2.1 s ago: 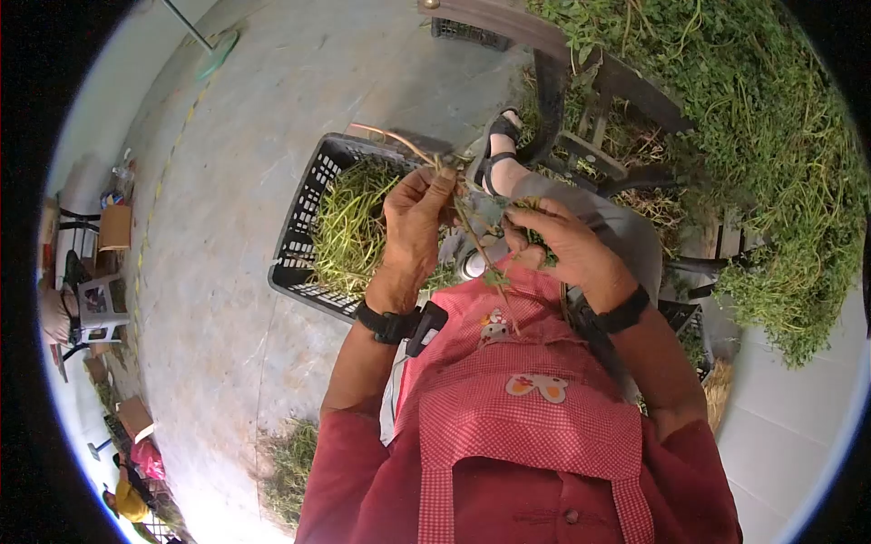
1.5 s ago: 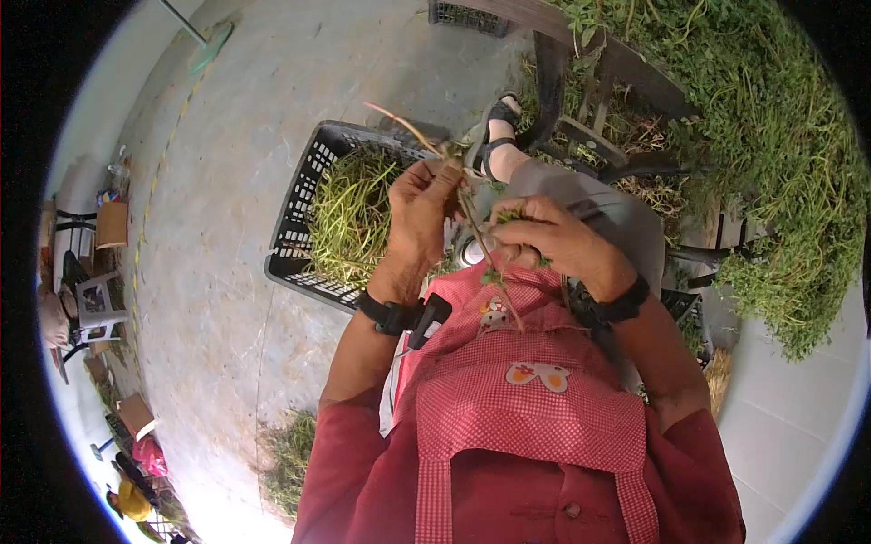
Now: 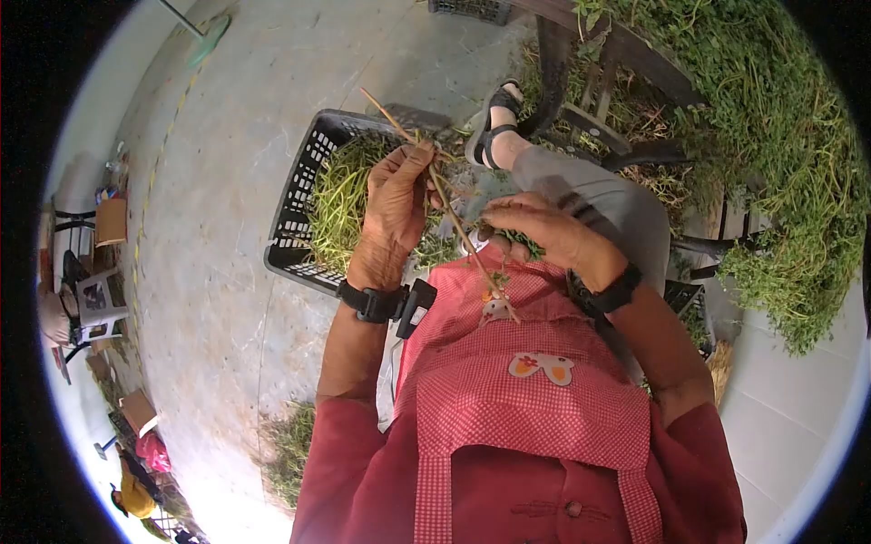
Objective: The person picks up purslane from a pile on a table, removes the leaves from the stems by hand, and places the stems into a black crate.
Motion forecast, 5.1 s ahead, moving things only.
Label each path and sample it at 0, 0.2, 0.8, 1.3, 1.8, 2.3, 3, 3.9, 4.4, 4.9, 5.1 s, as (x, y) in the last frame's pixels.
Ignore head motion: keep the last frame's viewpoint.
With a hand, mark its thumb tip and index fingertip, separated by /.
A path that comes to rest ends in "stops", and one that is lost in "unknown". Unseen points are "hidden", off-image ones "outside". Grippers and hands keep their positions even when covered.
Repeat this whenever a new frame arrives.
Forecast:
long reddish purslane stem: (441, 193) (447, 193) (439, 170) (426, 165) (350, 161) hidden hidden hidden hidden hidden hidden
handful of purslane leaves: (519, 241) (514, 246) (519, 241) (519, 241) (692, 291) (731, 398) hidden hidden hidden hidden hidden
left hand: (427, 144)/(433, 157) (434, 146)/(439, 157) (388, 133)/(404, 138) (402, 137)/(412, 145) (355, 171)/(344, 165) (549, 306)/(556, 260) (558, 314)/(587, 282) (564, 312)/(573, 272) (555, 308)/(565, 270) (551, 310)/(569, 275) (558, 301)/(574, 265)
right hand: (488, 218)/(490, 239) (472, 220)/(472, 236) (491, 215)/(487, 227) (486, 222)/(478, 236) (693, 280)/(692, 280) (747, 386)/(744, 381) (716, 377)/(719, 371) (656, 308)/(678, 278) (812, 255)/(827, 238) unknown

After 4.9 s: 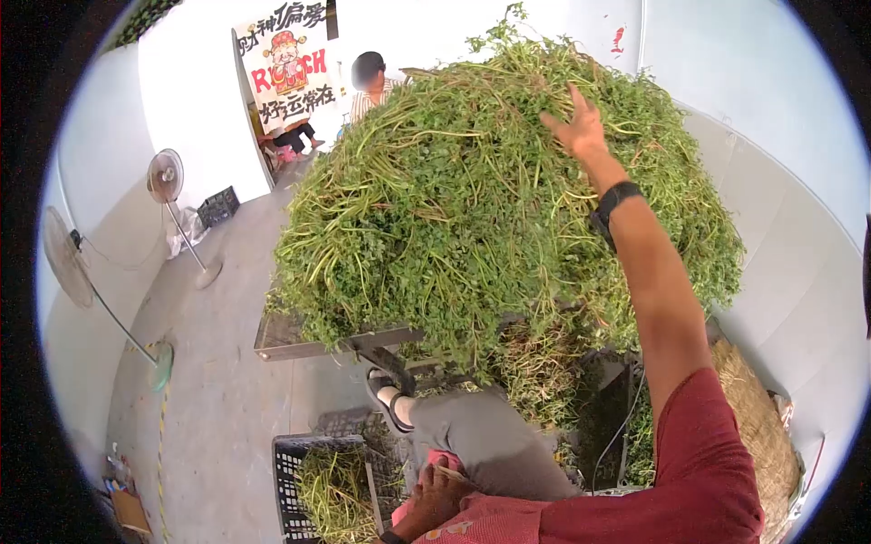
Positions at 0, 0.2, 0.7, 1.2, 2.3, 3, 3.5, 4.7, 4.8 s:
tangled clump of reddish-stemmed purslane: (497, 84) (497, 84) (519, 106) (504, 155) (484, 174) (484, 174) hidden hidden hidden
bunch of leafy purslane with roots: hidden hidden hidden hidden hidden (636, 168) (578, 385) (540, 487) (552, 492)
left hand: (464, 501)/(460, 475) (464, 494)/(460, 467) (466, 497)/(464, 471) (466, 506)/(468, 486) (465, 496)/(464, 475) (464, 494)/(454, 466) (408, 469)/(400, 448) (412, 449)/(423, 456) (400, 451)/(408, 459)
right hand: (541, 116)/(572, 83) (521, 94)/(543, 66) (551, 125)/(550, 122) (544, 230)/(548, 215) (567, 224)/(558, 194) (632, 127)/(633, 95) (546, 329)/(543, 289) (502, 451)/(497, 435) (515, 454)/(516, 443)

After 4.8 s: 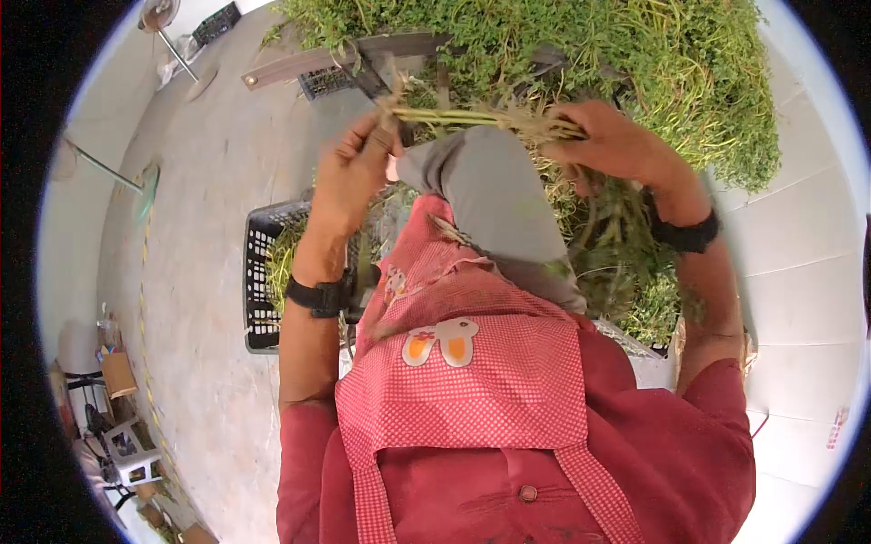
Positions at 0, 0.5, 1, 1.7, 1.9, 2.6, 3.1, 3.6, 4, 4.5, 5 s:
bunch of leafy purslane with roots: (599, 201) (593, 257) (502, 257) stops
branching green purslane plant: (446, 117) (312, 182) (407, 125) (435, 139) (438, 131) (449, 156) (422, 182) (419, 151) (422, 182) (439, 155) (386, 176)
pale purslane root: (389, 98) (273, 105) (371, 76) (471, 83) (467, 85) (480, 103) (468, 100) (457, 98) (465, 113) (476, 132) (356, 327)
left hand: (393, 126)/(400, 146) (266, 136)/(277, 134) (344, 120)/(366, 116) (415, 141)/(420, 136) (428, 146)/(444, 145) (417, 139)/(428, 127) (404, 145)/(403, 149) (413, 131)/(430, 142) (416, 179)/(429, 163) (445, 151)/(451, 158) (405, 152)/(410, 149)
right hand: (547, 154)/(546, 150) (550, 219)/(547, 200) (465, 224)/(451, 187) (450, 98)/(431, 101) (450, 100)/(428, 103) (459, 119)/(444, 128) (423, 157)/(419, 150) (443, 105)/(427, 108) (441, 172)/(434, 147) (469, 145)/(467, 121) (439, 314)/(429, 299)

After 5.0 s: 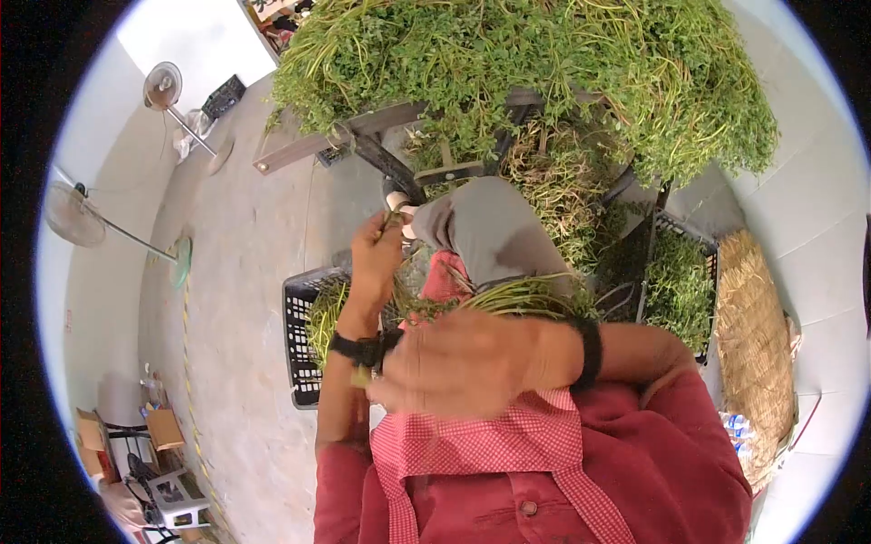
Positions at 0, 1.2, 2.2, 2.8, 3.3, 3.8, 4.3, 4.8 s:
branching green purslane plant: (392, 245) (392, 255) (386, 262) (392, 260) (401, 289) (391, 260) (398, 256) (387, 253)
left hand: (405, 222)/(409, 217) (374, 201)/(387, 179) (333, 201)/(361, 202) (325, 209)/(353, 209) (349, 214)/(362, 230) (334, 207)/(351, 218) (346, 208)/(365, 226) (327, 210)/(351, 226)
right hand: (436, 365)/(426, 353) (405, 266)/(418, 258) (451, 229)/(439, 203) (435, 263)/(421, 257) (465, 192)/(473, 189) (423, 266)/(429, 254) (463, 200)/(452, 214) (459, 244)/(450, 240)

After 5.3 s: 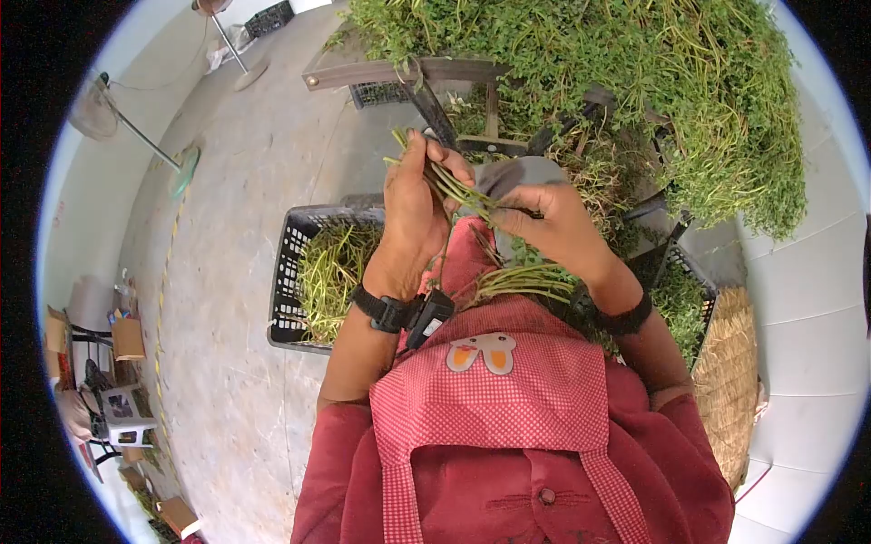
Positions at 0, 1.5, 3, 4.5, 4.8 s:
branching green purslane plant: (459, 190) (449, 176) (464, 196) (434, 173) (440, 178)
handful of purslane leaves: hidden hidden hidden (562, 218) (513, 183)
left hand: (410, 133)/(433, 156) (380, 142)/(401, 152) (404, 146)/(424, 163) (377, 141)/(394, 150) (401, 141)/(426, 150)
right hand: (496, 221)/(499, 208) (522, 211)/(509, 213) (507, 189)/(519, 181) (550, 170)/(544, 184) (472, 184)/(479, 157)

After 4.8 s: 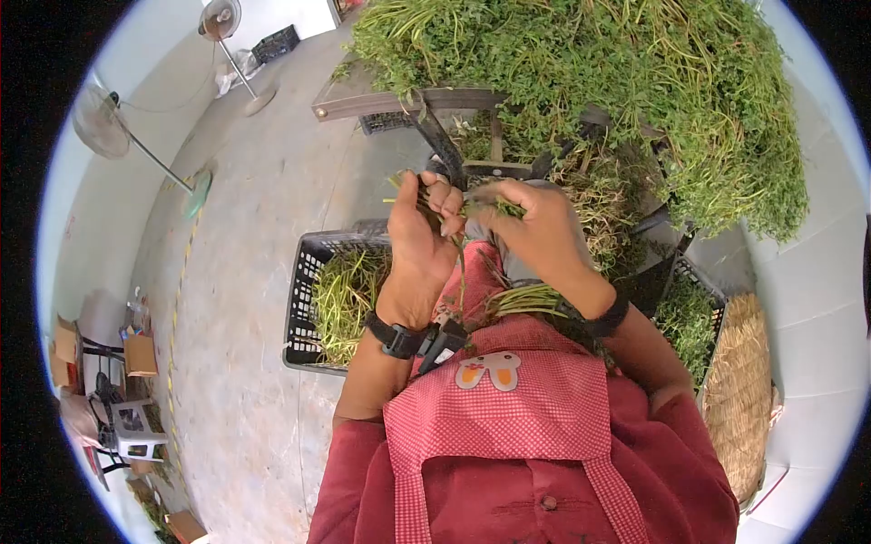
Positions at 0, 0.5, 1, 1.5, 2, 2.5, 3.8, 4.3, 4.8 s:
branching green purslane plant: (444, 207) (451, 217) (464, 220) (439, 180) (466, 198) (422, 182) (429, 240) (432, 236) (436, 235)
handful of purslane leaves: (510, 209) (552, 222) (517, 219) (508, 225) (497, 218) (548, 242) (571, 211) (540, 243) (532, 262)
left hand: (406, 173)/(430, 181) (422, 164)/(447, 189) (443, 169)/(471, 197) (404, 164)/(435, 170) (431, 174)/(468, 192) (376, 169)/(376, 179) (374, 165)/(373, 200) (371, 158)/(382, 188) (371, 161)/(379, 188)
right hand: (473, 212)/(479, 186) (535, 181)/(520, 189) (484, 230)/(482, 220) (484, 225)/(474, 228) (469, 215)/(473, 201) (527, 219)/(516, 221) (562, 180)/(553, 195) (512, 239)/(498, 234) (498, 260)/(487, 256)

